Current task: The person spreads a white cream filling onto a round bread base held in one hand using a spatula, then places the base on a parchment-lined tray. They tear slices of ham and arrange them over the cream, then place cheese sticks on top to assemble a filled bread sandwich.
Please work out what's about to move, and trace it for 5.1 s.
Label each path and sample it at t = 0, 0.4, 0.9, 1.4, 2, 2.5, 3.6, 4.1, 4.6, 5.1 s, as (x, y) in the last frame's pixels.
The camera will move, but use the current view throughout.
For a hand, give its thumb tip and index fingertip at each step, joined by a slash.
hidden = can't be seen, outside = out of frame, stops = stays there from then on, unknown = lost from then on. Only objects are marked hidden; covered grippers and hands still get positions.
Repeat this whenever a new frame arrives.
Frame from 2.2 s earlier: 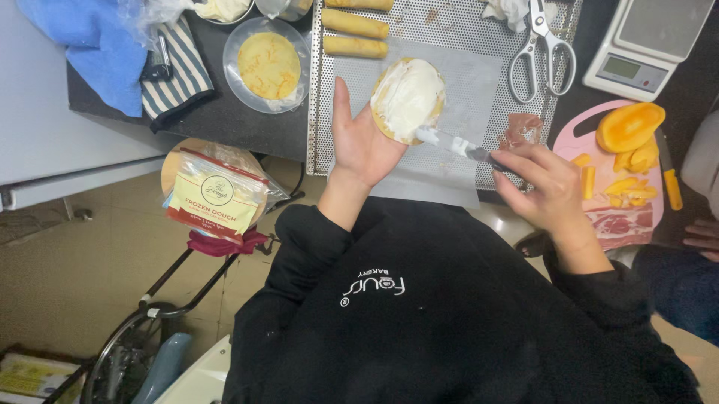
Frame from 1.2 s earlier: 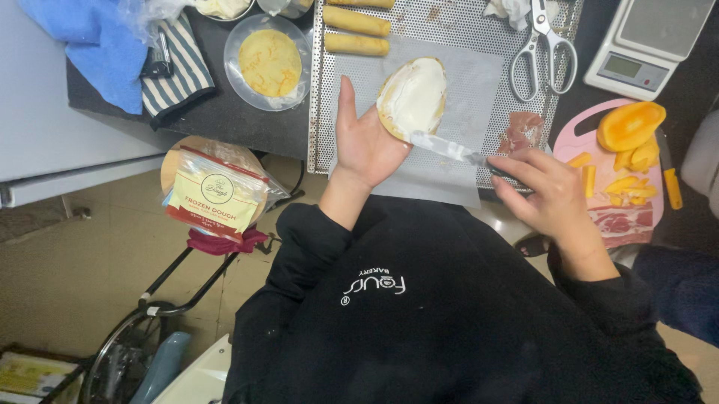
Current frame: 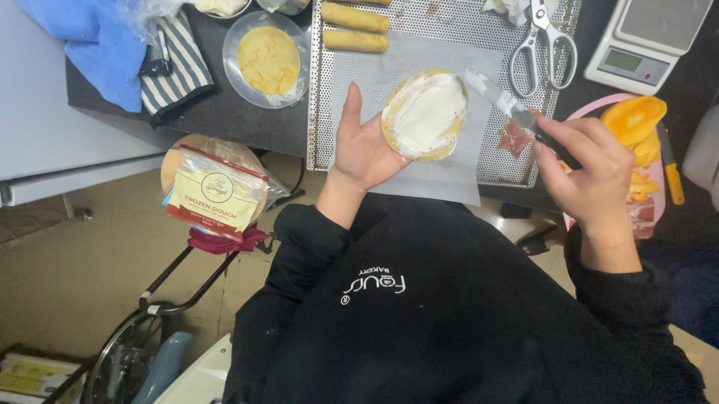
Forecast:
round bread base with white cream: (425, 114) (419, 112) (424, 121) (423, 124) (416, 102) (416, 97) (405, 91) (404, 88) (410, 90) (403, 79)
black-handled metal spatula: (518, 112) (519, 129) (520, 129) (518, 122) (493, 131) (474, 150) (483, 142) (477, 148) (483, 148) (467, 156)
left hand: (348, 87)/(429, 89) (335, 83)/(422, 84) (339, 85)/(423, 87) (340, 86)/(425, 92) (337, 79)/(422, 74) (342, 78)/(424, 72) (331, 77)/(408, 60) (327, 80)/(406, 61) (338, 80)/(412, 63) (324, 77)/(400, 54)
right hand: (538, 143)/(545, 123) (538, 160)/(542, 139) (531, 153)/(535, 131) (536, 150)/(541, 132) (514, 158)/(513, 137) (496, 173)/(491, 153) (499, 162)/(500, 141) (494, 171)/(496, 152) (499, 172)/(487, 156) (476, 177)/(482, 158)

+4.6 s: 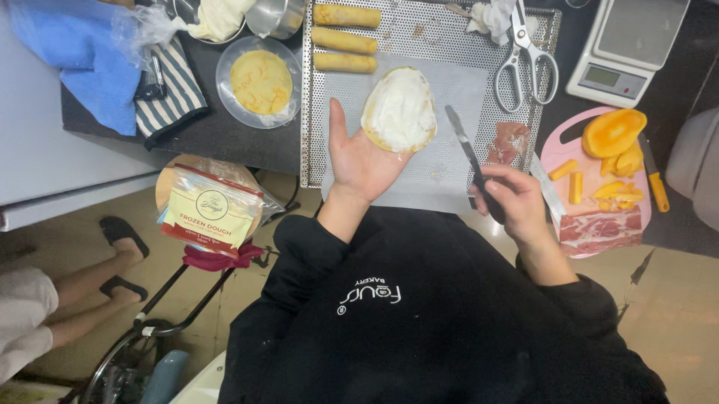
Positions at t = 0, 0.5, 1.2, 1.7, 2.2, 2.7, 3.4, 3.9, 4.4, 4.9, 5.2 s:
round bread base with white cream: (399, 110) (392, 100) (386, 100) (408, 136) (402, 123) stops
black-handled metal spatula: (473, 163) (457, 171) (444, 173) (499, 175) (520, 156) (502, 77) (454, 57) (438, 47) (445, 49) stops
left hand: (330, 100)/(401, 83) (316, 98)/(389, 74) (330, 106)/(382, 76) (380, 96)/(415, 112) (396, 88)/(394, 99) (350, 133)/(350, 123) (348, 161)/(345, 159) (322, 164)/(325, 145) (405, 166)/(411, 159) (462, 162)/(463, 157) (489, 154)/(477, 126)
right hand: (489, 185)/(477, 169) (467, 190)/(472, 172) (455, 196)/(456, 178) (500, 168)/(498, 157) (516, 167)/(523, 155) (521, 96)/(522, 80) (465, 67)/(467, 51) (443, 55)/(444, 35) (529, 124)/(531, 118) (498, 140)/(503, 126) (500, 144)/(494, 137)

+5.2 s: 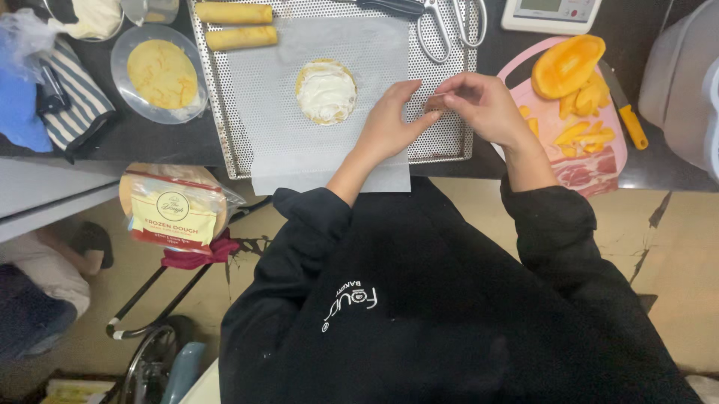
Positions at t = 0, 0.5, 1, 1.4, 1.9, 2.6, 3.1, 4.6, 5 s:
thin slice of ham: (436, 103) (434, 116) (436, 125) (423, 121) (356, 91) (349, 87) (348, 87) outside (383, 105)
left hand: (435, 114)/(419, 84) (426, 99)/(431, 102) (419, 98)/(425, 98) (395, 89)/(414, 91) (367, 108)/(372, 78) (364, 115)/(367, 70) (341, 96)/(349, 55) (371, 113)/(378, 98) (370, 97)/(383, 92)
right hand: (446, 100)/(439, 93) (454, 112)/(446, 87) (454, 124)/(449, 95) (457, 101)/(449, 83) (378, 123)/(384, 116) (372, 128)/(375, 123) (415, 96)/(413, 99) outside (498, 62)/(497, 41)

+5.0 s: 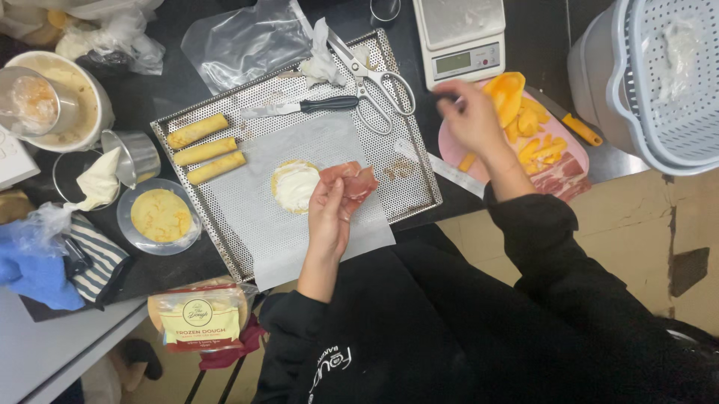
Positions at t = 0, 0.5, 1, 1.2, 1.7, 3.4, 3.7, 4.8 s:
thin slice of ham: (349, 185) (350, 185) (363, 172) (365, 169) (390, 150) outside outside outside
left hand: (338, 177)/(349, 168) (342, 181)/(352, 168) (351, 171)/(360, 153) (349, 173)/(355, 153) (353, 185)/(359, 167) (316, 193)/(328, 179) (314, 194)/(326, 180) (315, 194)/(321, 180)
right hand: (441, 111)/(433, 94) (485, 83)/(484, 76) (386, 150)/(367, 152) (385, 145)/(366, 142) (400, 132)/(395, 129) unknown

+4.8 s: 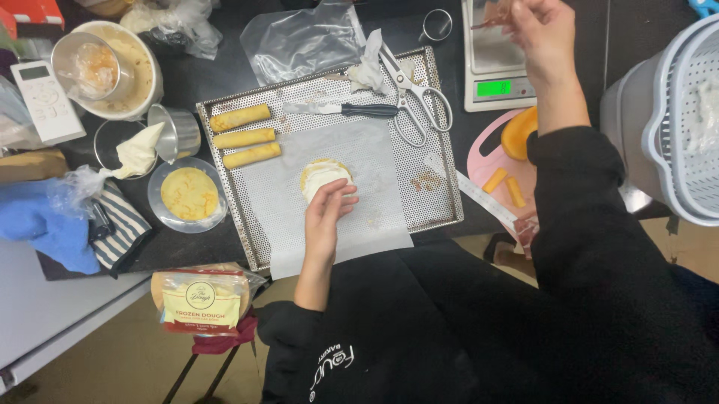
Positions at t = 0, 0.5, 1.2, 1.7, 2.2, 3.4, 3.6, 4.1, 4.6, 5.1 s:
thin slice of ham: (497, 16) (389, 171) (363, 185) (382, 183) (398, 178) (374, 209) (385, 216) (375, 200) (377, 200) (396, 184)
torn piece of ham: hidden hidden hidden hidden (343, 194) (289, 212) stops
white-handled kitchen scissors: (410, 93) (410, 93) (410, 93) (410, 93) (410, 93) (410, 93) (410, 93) (413, 123) (451, 142) (460, 217)
left hand: (338, 193)/(346, 181) (398, 174)/(382, 158) (355, 191)/(365, 185) (366, 191)/(375, 182) (345, 191)/(349, 181) (356, 212)/(349, 192) (375, 231)/(372, 201) (383, 195)/(381, 193) (380, 193)/(384, 174) (399, 183)/(412, 160)
right hand: outside (397, 157)/(402, 159) (379, 201)/(370, 165) (407, 190)/(402, 187) (406, 179)/(396, 180) (389, 210)/(385, 199) (390, 221)/(388, 211) (414, 121)/(421, 99) (443, 153)/(470, 144) (464, 238)/(469, 228)

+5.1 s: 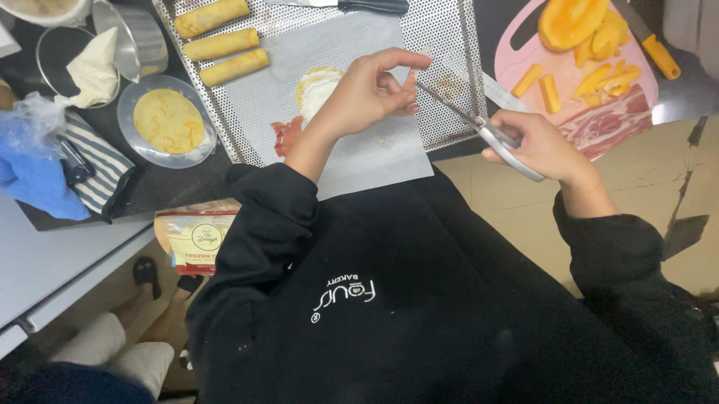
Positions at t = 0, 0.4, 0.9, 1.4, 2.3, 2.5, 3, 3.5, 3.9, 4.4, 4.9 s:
thin slice of ham: (409, 95) (415, 107) (397, 107) (417, 139) (422, 140) (417, 134) (380, 142) (358, 144) (351, 140) (355, 146) (356, 135)
white-handled kitchen scissors: (484, 130) (487, 130) (464, 73) (437, 53) stops
left hand: (413, 94)/(428, 62) (426, 98)/(442, 73) (400, 97)/(411, 38) (422, 139)/(434, 79) (420, 125)/(425, 103) (413, 125)/(417, 93) (372, 134)/(357, 99) (343, 138)/(352, 130) (343, 135)/(345, 127) (361, 148)/(356, 147) (365, 143)/(352, 145)
right hand: (485, 156)/(491, 144) (486, 155)/(496, 149) (460, 101)/(483, 93) (437, 96)/(446, 71) (619, 85)/(623, 82) (592, 82)/(585, 79) (387, 148)/(385, 138) (363, 147)/(363, 128) (359, 153)/(353, 118) (357, 149)/(354, 142) (364, 134)/(357, 119)

